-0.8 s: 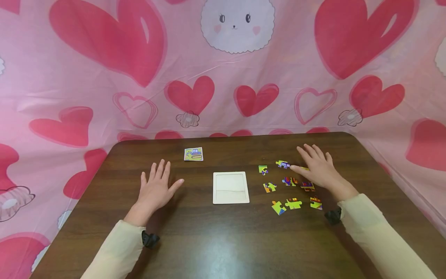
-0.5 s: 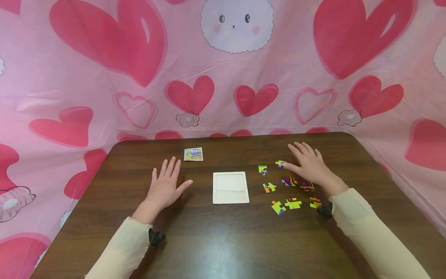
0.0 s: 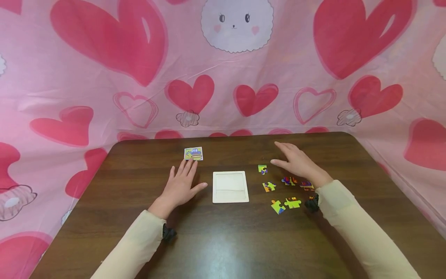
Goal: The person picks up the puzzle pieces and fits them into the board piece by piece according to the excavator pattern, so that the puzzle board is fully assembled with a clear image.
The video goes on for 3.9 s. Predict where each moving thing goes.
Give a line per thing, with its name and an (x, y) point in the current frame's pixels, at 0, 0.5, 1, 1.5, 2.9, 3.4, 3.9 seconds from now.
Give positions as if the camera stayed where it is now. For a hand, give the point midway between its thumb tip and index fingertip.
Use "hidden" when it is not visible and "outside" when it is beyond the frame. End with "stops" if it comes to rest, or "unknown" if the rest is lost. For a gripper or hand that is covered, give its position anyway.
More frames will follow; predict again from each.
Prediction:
green corner puzzle piece with dark dot: (262, 168) (262, 168) (262, 168) (262, 169) (230, 173) (220, 178) (217, 179)
right hand: (275, 153) (265, 162) (264, 170) (265, 171) (232, 174) (222, 179) (219, 180)

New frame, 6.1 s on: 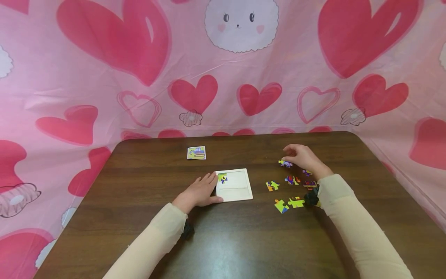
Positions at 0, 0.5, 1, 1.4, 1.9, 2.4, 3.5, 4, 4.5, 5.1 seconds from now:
green and blue edge puzzle piece: (285, 164) (285, 163) (285, 163) (284, 161) (268, 160) (244, 168) (231, 176) stops
right hand: (284, 156) (290, 164) (290, 166) (289, 163) (272, 162) (248, 170) (234, 178) (232, 180) stops

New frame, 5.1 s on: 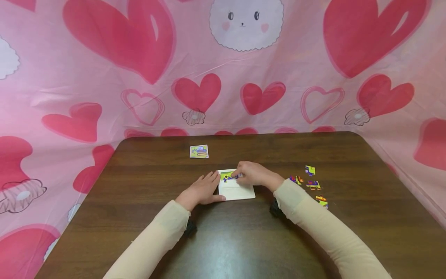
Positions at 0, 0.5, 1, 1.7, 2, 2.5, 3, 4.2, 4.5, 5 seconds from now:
green and purple corner puzzle piece: (310, 170) (310, 170) (310, 170) (310, 170) (310, 170) (310, 170) (309, 169) (267, 165) (255, 171) (245, 174)
right hand: (234, 181) (239, 173) (267, 160) (306, 162) (312, 169) (315, 173) (315, 171) (272, 168) (259, 173) (249, 177)

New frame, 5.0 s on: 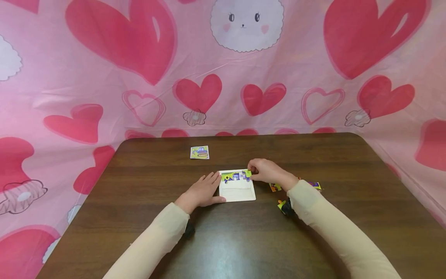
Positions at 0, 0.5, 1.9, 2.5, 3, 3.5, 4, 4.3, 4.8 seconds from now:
right hand: (250, 177) (246, 178) (243, 178) (251, 174) (267, 179) (278, 189) stops

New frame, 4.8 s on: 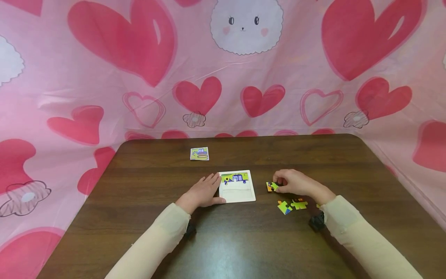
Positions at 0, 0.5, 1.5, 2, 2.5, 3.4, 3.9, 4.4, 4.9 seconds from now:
green and orange puzzle piece: (272, 187) (260, 182) (255, 182) (243, 184) (229, 187) stops
right hand: (276, 189) (264, 186) (257, 185) (244, 185) (232, 190) (227, 189) (226, 190) (231, 184) (257, 175)

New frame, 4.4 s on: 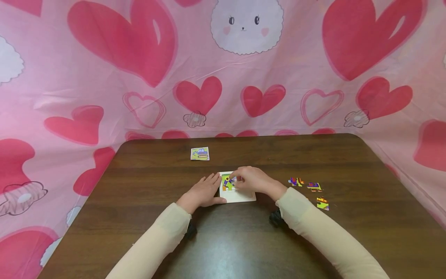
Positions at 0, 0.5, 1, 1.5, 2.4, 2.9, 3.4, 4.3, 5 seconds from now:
purple, red and yellow puzzle piece: (295, 182) (295, 182) (295, 182) (295, 182) (296, 182) (289, 179) (272, 175) (240, 180) (240, 181)
right hand: (232, 184) (258, 175) (283, 173) (295, 177) (301, 185) (295, 181) (277, 179) (243, 185) (242, 185)

